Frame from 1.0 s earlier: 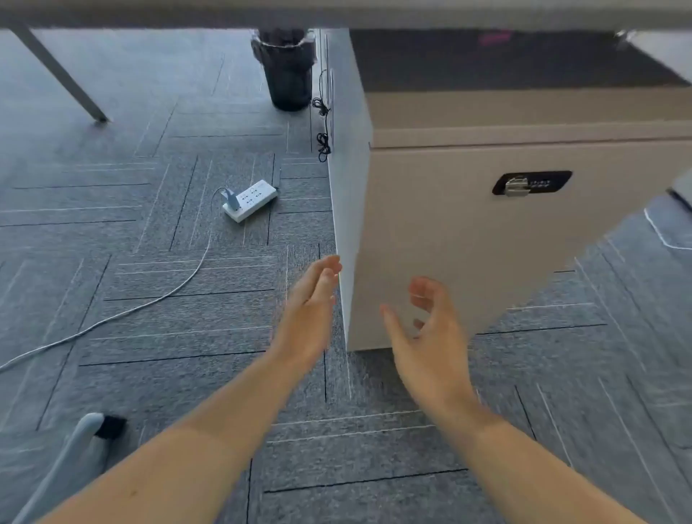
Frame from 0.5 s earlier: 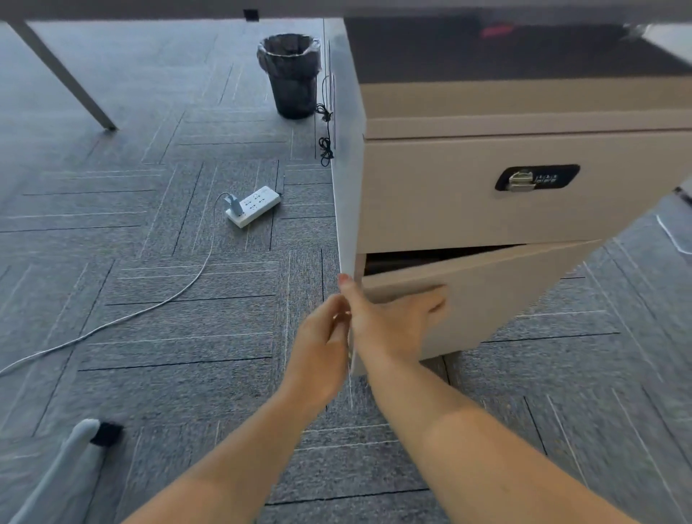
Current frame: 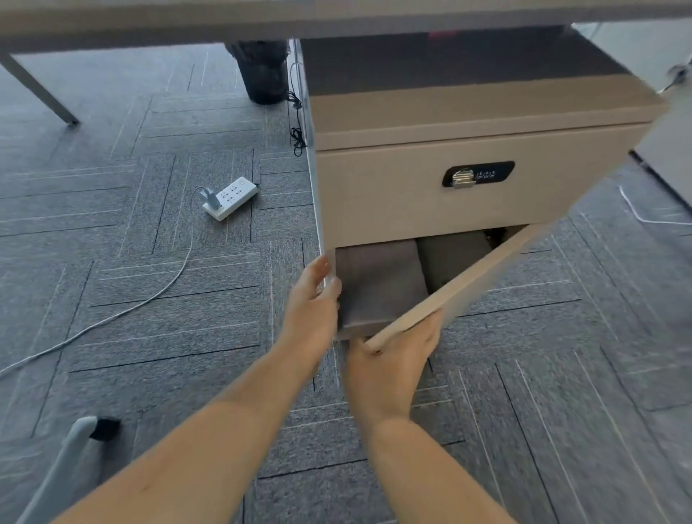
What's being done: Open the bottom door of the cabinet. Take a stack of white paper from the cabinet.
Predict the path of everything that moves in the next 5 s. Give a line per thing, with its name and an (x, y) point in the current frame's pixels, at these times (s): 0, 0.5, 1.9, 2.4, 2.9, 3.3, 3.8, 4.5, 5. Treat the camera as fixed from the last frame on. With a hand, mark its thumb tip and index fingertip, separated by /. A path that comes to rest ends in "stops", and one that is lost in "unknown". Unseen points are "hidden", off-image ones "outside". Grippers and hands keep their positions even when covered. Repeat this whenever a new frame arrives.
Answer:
beige cabinet door: (458, 292) (520, 353) (513, 309) (513, 309) (513, 309) (513, 309) (513, 309) (589, 346) (543, 362)
stack of white paper: (378, 281) (378, 281) (382, 281) (382, 280) (384, 280) (392, 312) (450, 353) (649, 354) outside
left hand: (340, 277)/(335, 255) (404, 363)/(399, 335) (365, 310)/(345, 310) (369, 299)/(357, 303) (365, 303)/(363, 291) (374, 338)/(371, 319) (419, 359)/(408, 364) (576, 360)/(545, 377) outside
right hand: (359, 338)/(438, 307) (557, 470)/(577, 396) (410, 307)/(422, 295) (409, 302)/(421, 301) (408, 301)/(411, 303) (415, 321)/(418, 302) (492, 350)/(489, 334) outside (657, 408)/(663, 404)

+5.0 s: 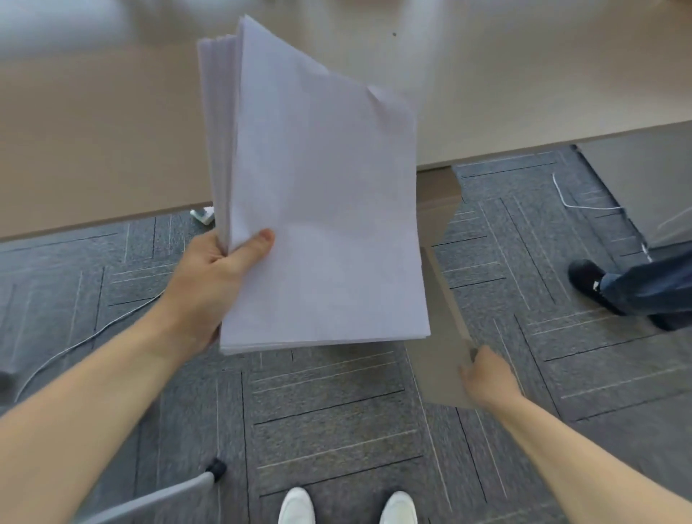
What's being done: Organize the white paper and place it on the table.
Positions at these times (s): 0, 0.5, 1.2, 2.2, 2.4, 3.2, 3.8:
stack of white paper: (319, 205) (276, 195) outside outside outside outside outside
left hand: (269, 234)/(283, 234) (212, 216)/(232, 218) outside outside outside outside outside/(111, 9)
right hand: (461, 366)/(473, 362) (422, 339)/(431, 301) outside outside outside outside outside/(208, 5)

